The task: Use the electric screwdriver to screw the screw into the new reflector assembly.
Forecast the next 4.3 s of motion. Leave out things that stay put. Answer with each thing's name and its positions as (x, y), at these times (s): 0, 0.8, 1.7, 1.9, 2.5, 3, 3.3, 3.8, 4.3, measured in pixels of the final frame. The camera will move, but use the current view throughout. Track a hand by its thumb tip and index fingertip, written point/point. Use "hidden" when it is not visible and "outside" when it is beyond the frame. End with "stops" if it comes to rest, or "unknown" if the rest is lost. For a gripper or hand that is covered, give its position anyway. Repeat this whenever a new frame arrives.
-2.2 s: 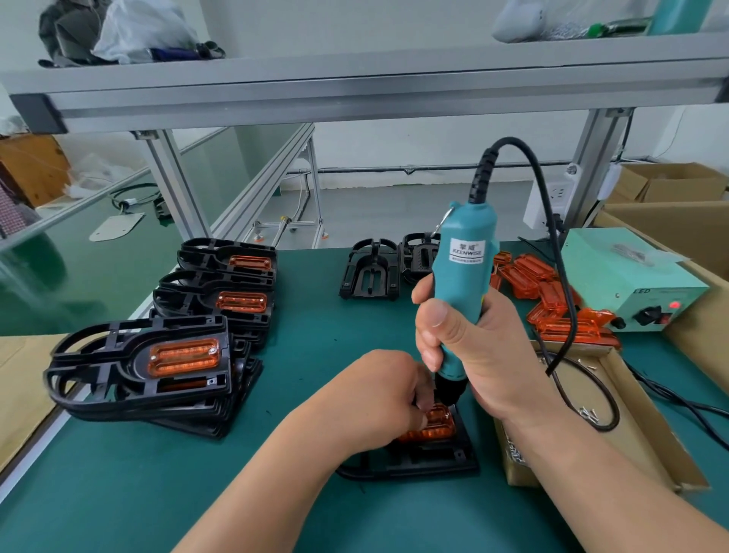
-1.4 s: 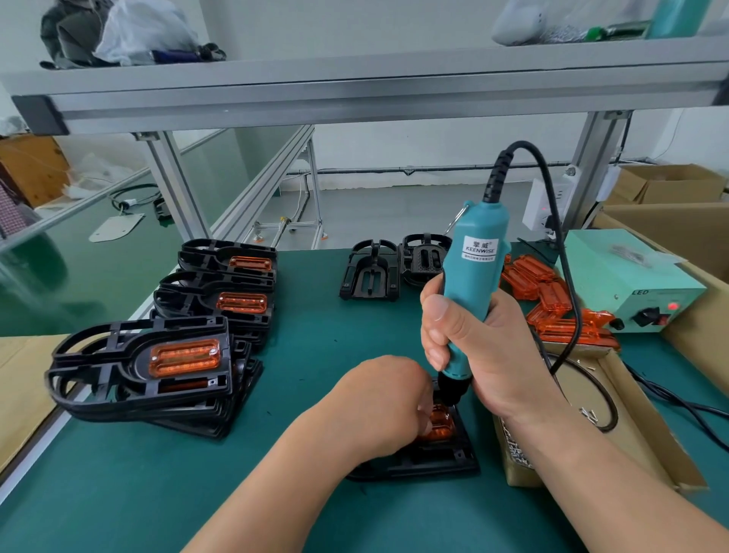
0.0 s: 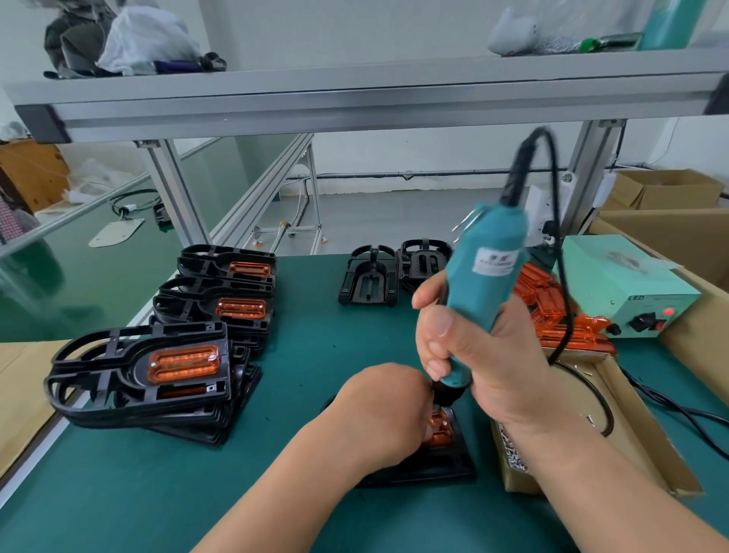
teal electric screwdriver: (478, 287) (544, 306) (538, 307) (541, 308) (549, 310) (547, 309) (544, 307) (539, 307) (547, 309)
small silver screw: hidden hidden hidden (409, 379) (434, 396) stops
left hand: (422, 418)/(414, 418) (393, 362)/(422, 356) (396, 367)/(411, 364) (401, 379)/(417, 372) (421, 397)/(432, 394) (421, 399)/(434, 394) (425, 399)/(435, 389) (413, 395)/(432, 389) (425, 392)/(426, 403)
right hand: (425, 309)/(419, 302) (525, 272)/(512, 289) (526, 274)/(507, 290) (532, 272)/(509, 290) (549, 269)/(523, 288) (545, 271)/(517, 289) (541, 269)/(513, 288) (533, 269)/(505, 288) (549, 271)/(517, 288)

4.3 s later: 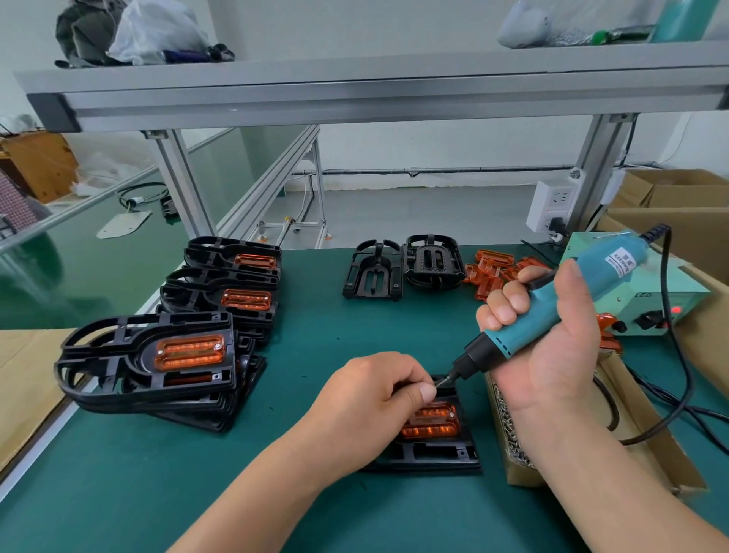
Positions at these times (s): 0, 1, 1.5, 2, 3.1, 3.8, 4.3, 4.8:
teal electric screwdriver: (552, 303) (543, 305) (518, 302) (494, 304) (404, 299) (400, 301) (398, 311) (425, 306)
small silver screw: (437, 387) (431, 394) (413, 402) hidden hidden hidden hidden hidden
left hand: (429, 384)/(429, 395) (412, 368)/(423, 363) (387, 378)/(385, 387) (390, 378)/(385, 389) (386, 379)/(378, 399) (382, 380)/(363, 394) (384, 376)/(368, 394) (390, 372)/(372, 399)
right hand: (556, 264)/(522, 282) (551, 262)/(516, 282) (507, 266)/(483, 285) (463, 285)/(449, 298) (360, 311)/(366, 319) (351, 319)/(366, 328) (348, 338)/(364, 344) (375, 314)/(376, 315)

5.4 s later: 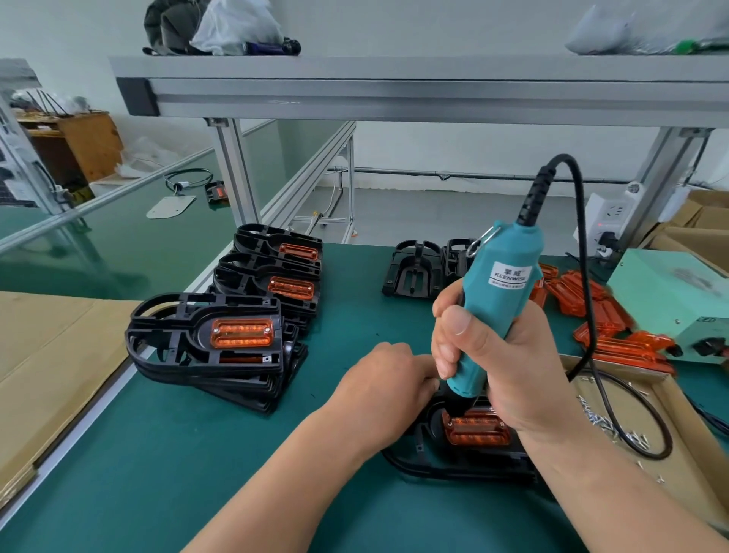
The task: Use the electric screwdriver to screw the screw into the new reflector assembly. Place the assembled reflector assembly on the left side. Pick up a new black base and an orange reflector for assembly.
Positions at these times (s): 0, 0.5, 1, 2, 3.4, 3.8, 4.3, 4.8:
teal electric screwdriver: (493, 308) (496, 291) (619, 298) (629, 328) (616, 324) (621, 324) (628, 327) (635, 328)
black base with orange reflector: (459, 437) (459, 438) (458, 433) (388, 251) (355, 276) stops
black plastic base: (413, 270) (413, 270) (413, 270) (413, 270) (418, 270) (430, 310) (443, 360) (426, 426)
left hand: (433, 373)/(415, 390) (429, 373)/(415, 385) (454, 386)/(434, 362) (403, 260)/(382, 243) (421, 297)/(413, 288) (446, 345)/(426, 344) (398, 363)/(446, 341) (451, 481)/(450, 453)
right hand: (443, 302)/(442, 320) (447, 287)/(457, 315) (596, 253)/(588, 275) (621, 287)/(609, 306) (609, 283)/(595, 298) (610, 282)/(598, 299) (618, 285)/(606, 301) (628, 285)/(616, 301)

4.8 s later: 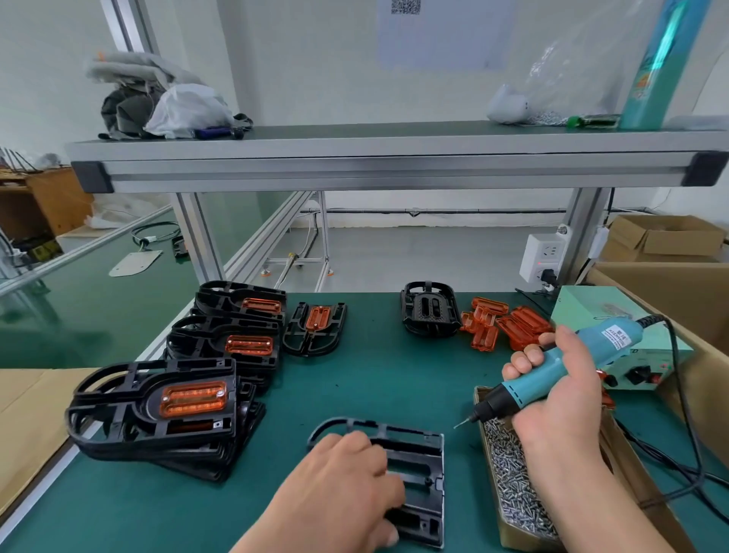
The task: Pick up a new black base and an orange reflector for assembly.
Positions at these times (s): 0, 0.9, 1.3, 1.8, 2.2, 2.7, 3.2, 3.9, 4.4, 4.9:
black plastic base: (387, 479) (391, 505) stops
orange reflector: (484, 334) (487, 321) (488, 331) (465, 370) (431, 376) (396, 439) (393, 447) (374, 417) (393, 454) (411, 494)
left hand: (401, 541)/(404, 509) (478, 348)/(504, 338) (475, 360)/(495, 354) (450, 375)/(451, 364) (415, 364)/(419, 374) (383, 422)/(401, 423) (375, 428)/(397, 432) (364, 420)/(416, 376) (400, 434)/(395, 416) (413, 457)/(402, 454)

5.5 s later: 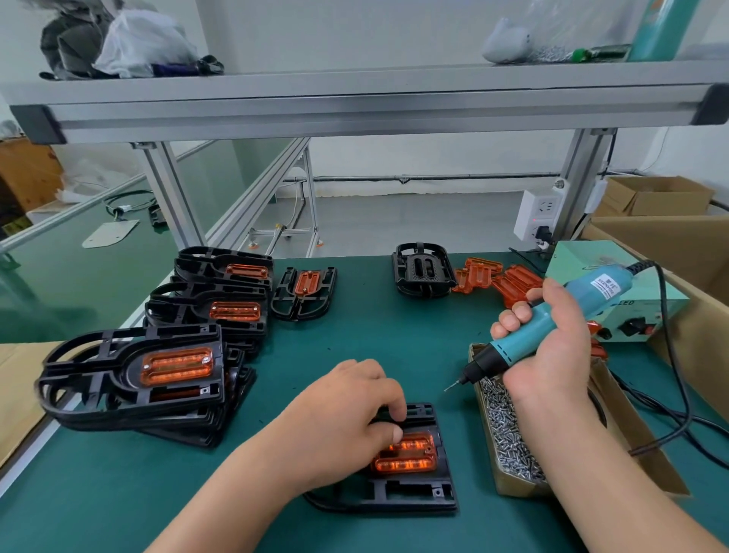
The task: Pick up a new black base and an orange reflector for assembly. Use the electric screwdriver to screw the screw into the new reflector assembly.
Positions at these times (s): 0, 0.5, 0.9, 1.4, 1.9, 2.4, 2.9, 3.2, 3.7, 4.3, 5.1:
teal electric screwdriver: (552, 319) (592, 311) (648, 308) (632, 313) (630, 313) (625, 314) (596, 306) (557, 303) (541, 326) (546, 326) (562, 324)
small silver screw: hidden hidden hidden hidden hidden hidden (366, 360) (372, 367) (383, 379) (397, 394) (416, 410)
left hand: (404, 421)/(405, 412) (412, 432)/(407, 421) (527, 416)/(519, 400) (507, 425)/(514, 428) (514, 408)/(527, 415) (494, 371)/(509, 373) (366, 357)/(378, 359) (375, 377)/(389, 371) (392, 380)/(392, 390) (396, 407)/(408, 395) (408, 416)/(419, 408)
right hand: (539, 283)/(530, 301) (590, 273)/(578, 291) (654, 266)/(637, 287) (637, 271)/(619, 292) (631, 272)/(618, 292) (622, 274)/(611, 290) (589, 268)/(579, 286) (541, 261)/(531, 278) (524, 286)/(515, 302) (533, 285)/(522, 300) (559, 277)/(536, 296)

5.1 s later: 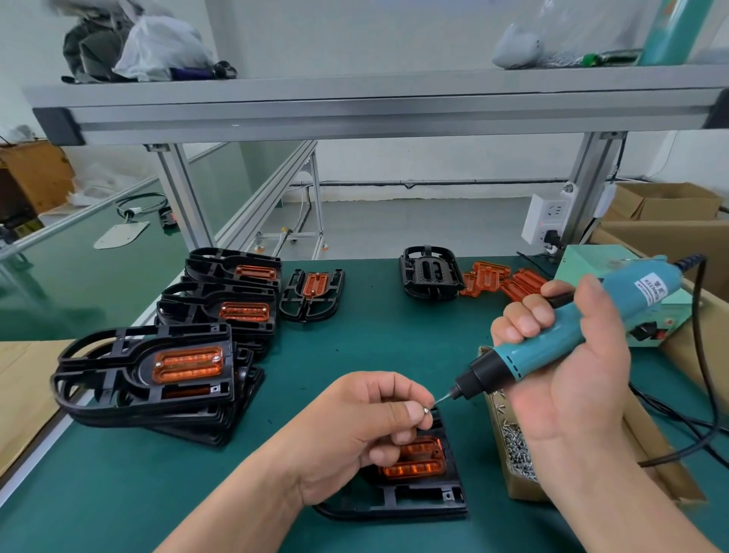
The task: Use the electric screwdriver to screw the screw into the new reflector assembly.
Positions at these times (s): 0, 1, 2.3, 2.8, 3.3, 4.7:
teal electric screwdriver: (575, 325) (562, 329) (536, 329) (542, 326) (538, 330) (527, 319)
small silver screw: (427, 410) (432, 411) (422, 404) (418, 399) (424, 405) (441, 443)
left hand: (419, 416)/(429, 408) (426, 422)/(426, 413) (423, 414)/(414, 399) (418, 400)/(407, 405) (424, 406)/(414, 407) (431, 462)/(424, 425)
right hand: (571, 278)/(549, 297) (564, 278)/(538, 299) (546, 283)/(510, 298) (556, 281)/(518, 298) (551, 283)/(515, 300) (495, 296)/(486, 311)

